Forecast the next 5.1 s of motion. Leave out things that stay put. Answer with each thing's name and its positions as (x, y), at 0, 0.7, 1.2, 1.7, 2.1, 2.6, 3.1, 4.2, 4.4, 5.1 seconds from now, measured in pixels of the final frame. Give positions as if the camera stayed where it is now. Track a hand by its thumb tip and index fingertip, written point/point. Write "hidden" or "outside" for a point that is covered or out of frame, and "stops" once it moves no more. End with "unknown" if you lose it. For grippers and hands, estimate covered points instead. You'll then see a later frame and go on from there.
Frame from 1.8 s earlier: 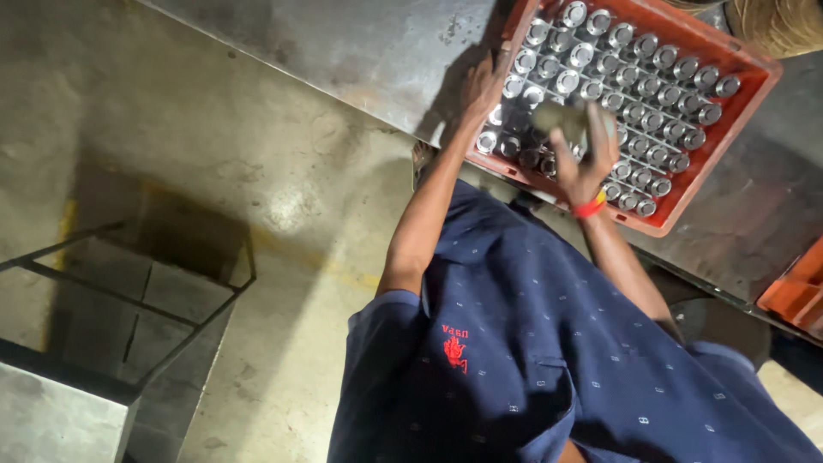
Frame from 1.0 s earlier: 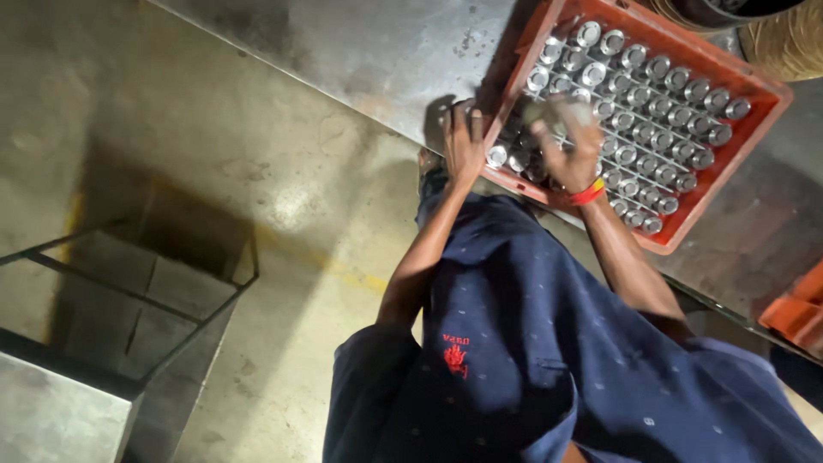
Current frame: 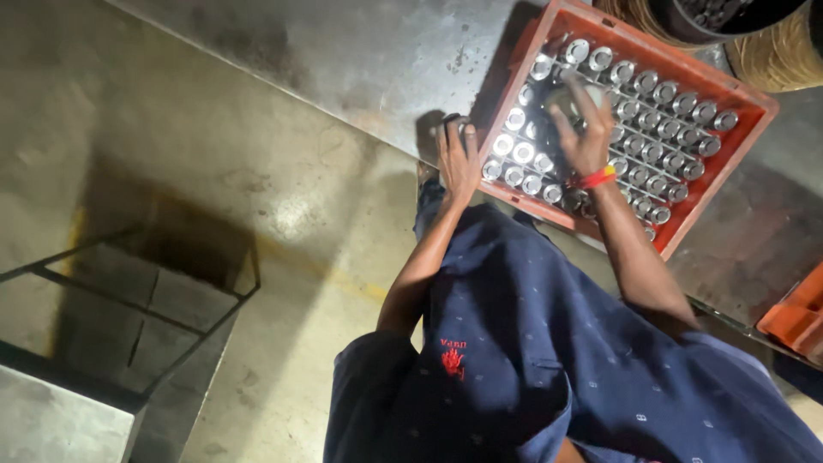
orange crate of capped metal cylinders: (622, 129) (622, 129) (622, 129) (622, 129) (622, 129) (622, 129) (622, 129) (583, 131) (570, 129) (527, 135)
cream plastic cylinder: (575, 99) (591, 50) (612, 44) (601, 84) (613, 41) (599, 153) (525, 173) (655, 237) (633, 207) outside
left hand: (471, 126)/(467, 118) (467, 129)/(466, 121) (465, 129)/(463, 122) (466, 126)/(466, 119) (467, 124)/(466, 118) (461, 127)/(460, 122) (458, 125)/(459, 122) (469, 123)/(468, 109) (529, 156)/(521, 128) outside
right hand: (564, 91)/(589, 60) (574, 57)/(591, 30) (597, 33)/outside (586, 72)/(609, 41) (582, 37)/outside (574, 162)/(595, 140) (511, 187)/(514, 167) (639, 241)/(670, 245) (604, 204)/(638, 194) (611, 173)/(622, 162)

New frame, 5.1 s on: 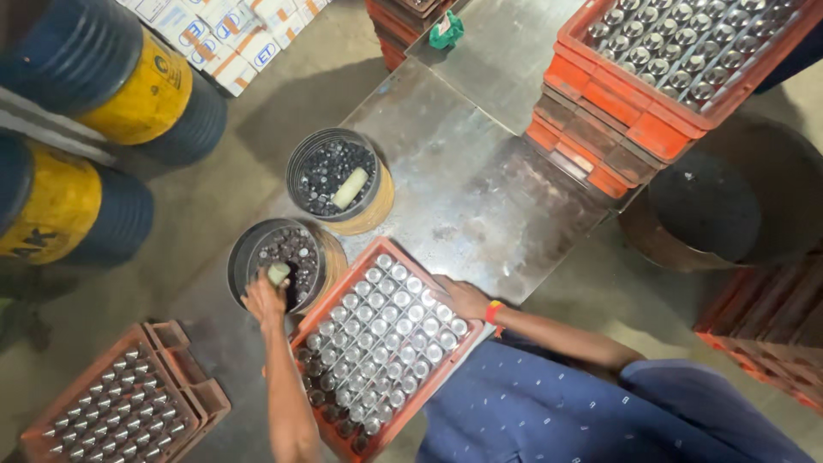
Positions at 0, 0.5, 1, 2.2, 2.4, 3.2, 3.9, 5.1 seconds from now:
orange crate of capped metal cylinders: (383, 347) (384, 339) (385, 340) (468, 280) (487, 232) (516, 185) (475, 222) (475, 222)
faded orange crate of metal cylinders: (116, 409) (116, 409) (116, 409) (116, 409) (116, 409) (116, 409) (116, 409) (177, 430)
left hand: (291, 275)/(261, 253) (283, 276)/(263, 266) (307, 387)/(314, 394) (403, 336)/(400, 337) (431, 278)/(429, 280) (464, 225)/(451, 230) outside outside
right hand: (429, 293)/(430, 273) (434, 293)/(433, 277) (413, 273)/(428, 268) (501, 209)/(512, 202) (542, 162)/(544, 145) (576, 190)/(574, 182) (306, 357)/(314, 363) (213, 421)/(228, 417)

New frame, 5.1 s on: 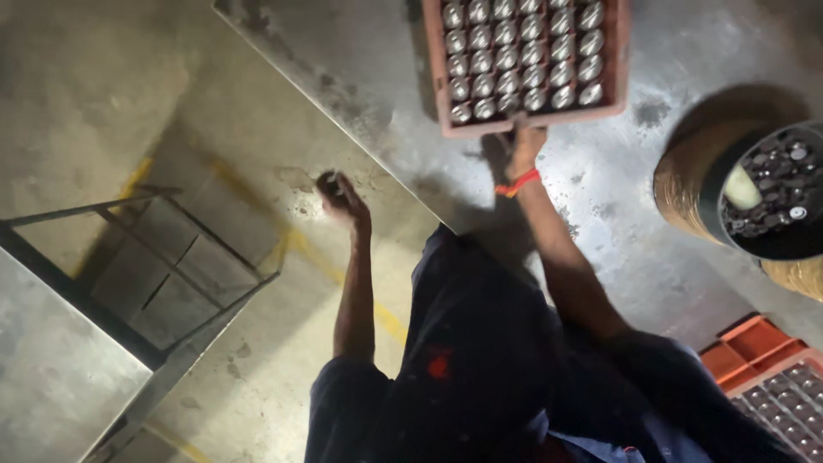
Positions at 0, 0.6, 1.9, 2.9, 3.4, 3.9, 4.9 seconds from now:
faded orange crate of metal cylinders: (525, 54) (547, 195) (605, 262) (595, 261) stops
handful of small black caps: hidden hidden hidden hidden hidden (820, 145) (541, 227)
left hand: (334, 165)/(328, 163) (463, 148)/(450, 134) (520, 171)/(499, 167) (497, 163)/(488, 155) (512, 176)/(495, 166) (487, 161)/(476, 149) (535, 212)/(552, 220)
right hand: (520, 88)/(512, 93) (587, 279)/(587, 278) unknown

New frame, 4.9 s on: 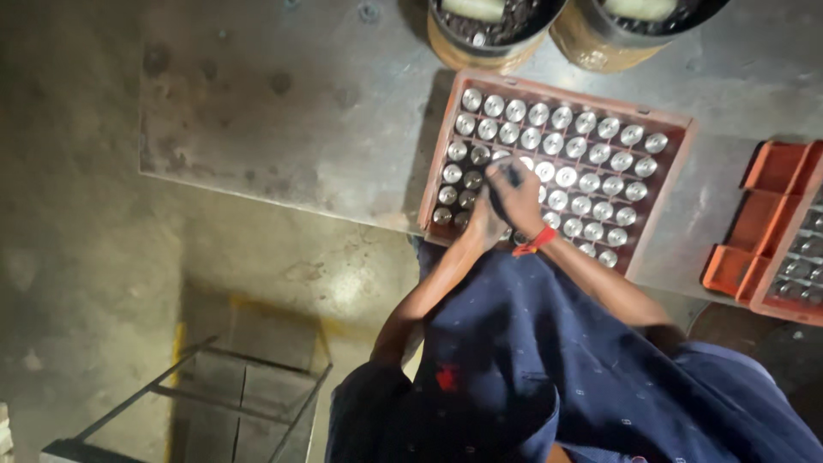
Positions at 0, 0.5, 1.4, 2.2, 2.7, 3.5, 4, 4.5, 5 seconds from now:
handful of small black caps: (502, 177) (467, 194) (446, 198) (453, 195) (468, 202) (485, 201) stops
left hand: (491, 170)/(512, 167) (470, 177)/(487, 172) (435, 172)/(449, 165) (448, 169)/(459, 167) (466, 176)/(473, 177) (483, 178)/(497, 180) (487, 173)/(496, 174) (501, 173)/(506, 176) (488, 173)/(499, 175)
right hand: (496, 164)/(496, 165) (458, 201)/(453, 191) (466, 122)/(471, 104) (482, 120)/(492, 100) (519, 123)/(516, 104) (544, 127)/(548, 110) (521, 143)/(528, 124) (560, 140)/(562, 131) (558, 122)/(557, 106)

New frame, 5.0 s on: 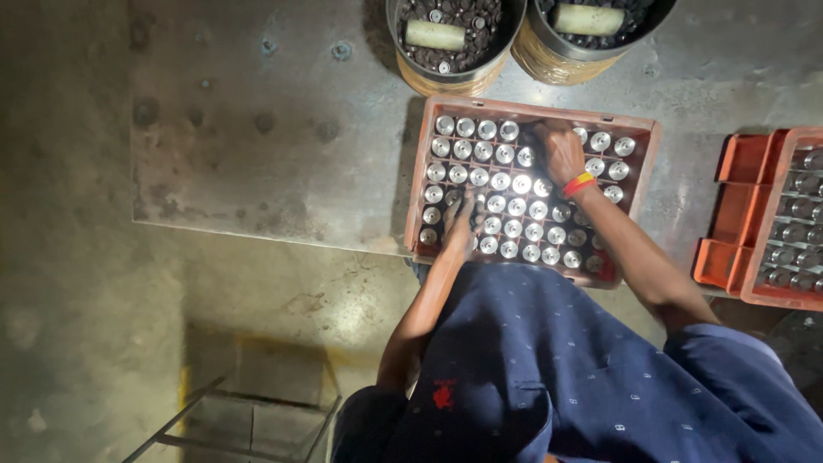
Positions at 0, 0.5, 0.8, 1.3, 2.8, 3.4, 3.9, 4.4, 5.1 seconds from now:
handful of small black caps: (468, 213) (484, 210) (478, 219) (498, 212) (490, 212) (502, 216) stops
left hand: (470, 190)/(482, 190) (475, 190)/(487, 194) (475, 189)/(487, 193) (498, 189)/(499, 191) (492, 189)/(505, 197) (506, 195)/(511, 208) (505, 198)/(508, 207) (515, 201)/(527, 195) (517, 202)/(522, 202)
right hand: (530, 135)/(527, 120) (549, 147)/(551, 135) (558, 129)/(552, 125) (518, 206)/(516, 197) (589, 151)/(584, 135) (597, 174)/(593, 167) (632, 150)/(635, 138) (592, 159)/(597, 142) (620, 171)/(611, 159)

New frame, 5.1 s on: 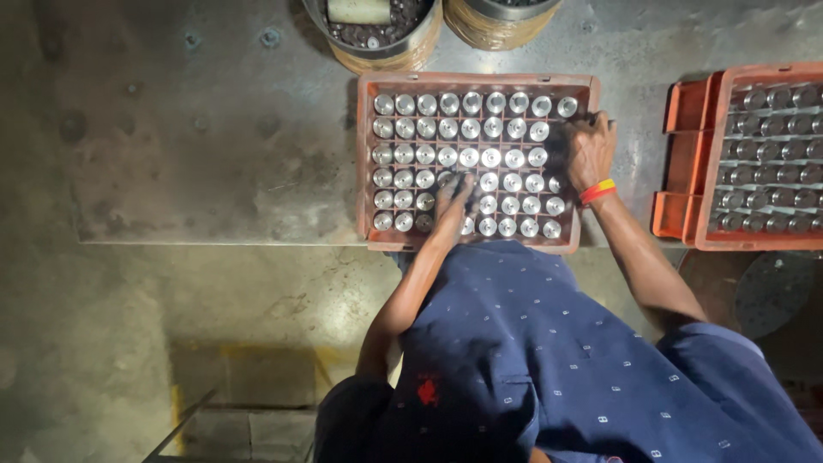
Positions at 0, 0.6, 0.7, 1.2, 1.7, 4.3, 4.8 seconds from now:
handful of small black caps: (460, 192) (461, 197) (446, 201) (417, 214) (384, 227) hidden hidden
handful of small black caps: hidden hidden hidden hidden hidden outside (464, 185)
left hand: (471, 177)/(477, 176) (474, 188)/(479, 183) (460, 187)/(465, 184) (419, 198)/(425, 194) (388, 210)/(392, 207) (376, 170)/(373, 168) (461, 165)/(488, 161)
right hand: (569, 133)/(560, 121) (507, 182)/(507, 172) (533, 156)/(534, 147) (547, 142)/(537, 123) (455, 167)/(416, 173) outside (448, 190)/(448, 182)

